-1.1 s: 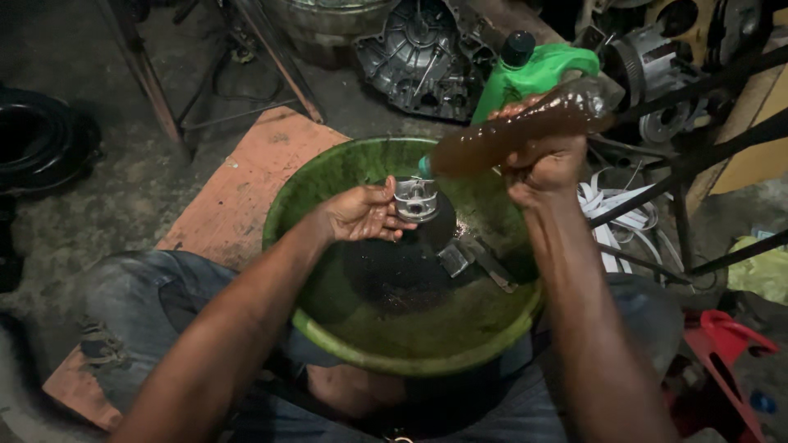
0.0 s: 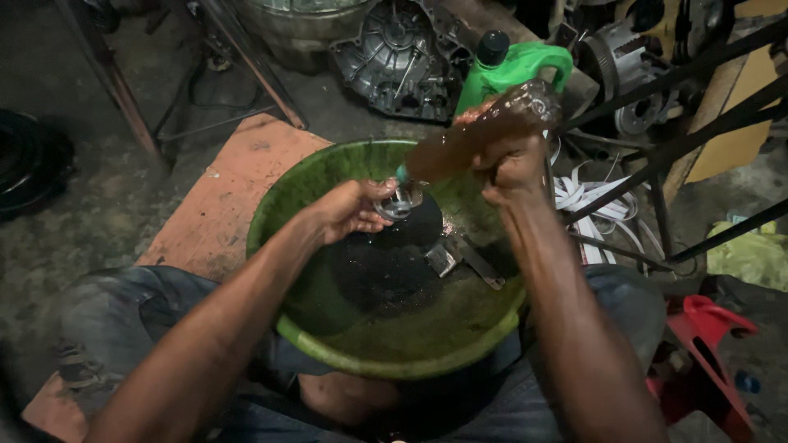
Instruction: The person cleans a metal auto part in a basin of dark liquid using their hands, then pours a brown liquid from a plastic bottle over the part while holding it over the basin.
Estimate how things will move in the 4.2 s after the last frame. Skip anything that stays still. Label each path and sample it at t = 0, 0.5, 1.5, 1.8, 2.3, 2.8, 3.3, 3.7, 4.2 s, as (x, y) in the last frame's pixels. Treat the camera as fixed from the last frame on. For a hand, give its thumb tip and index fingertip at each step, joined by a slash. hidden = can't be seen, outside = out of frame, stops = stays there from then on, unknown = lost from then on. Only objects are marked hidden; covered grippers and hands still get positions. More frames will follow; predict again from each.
silver metal piston: (396, 201) (397, 198) (390, 206) (391, 209) (391, 208) (393, 201) (390, 179) (373, 168) (377, 190)
plastic bottle of brown liquid: (483, 134) (486, 132) (496, 131) (493, 133) (490, 138) (498, 129) (501, 125) (500, 131) (489, 134)
left hand: (391, 184)/(395, 200) (391, 202)/(389, 190) (389, 182)/(389, 205) (394, 184)/(388, 208) (389, 187)/(385, 212) (383, 186)/(386, 205) (390, 196)/(382, 164) (374, 196)/(366, 146) (377, 191)/(378, 190)
right hand: (495, 114)/(487, 110) (494, 125)/(486, 108) (496, 129)/(496, 106) (503, 114)/(496, 109) (494, 147)/(488, 118) (512, 114)/(504, 105) (528, 123)/(534, 118) (530, 129)/(523, 103) (496, 114)/(495, 104)

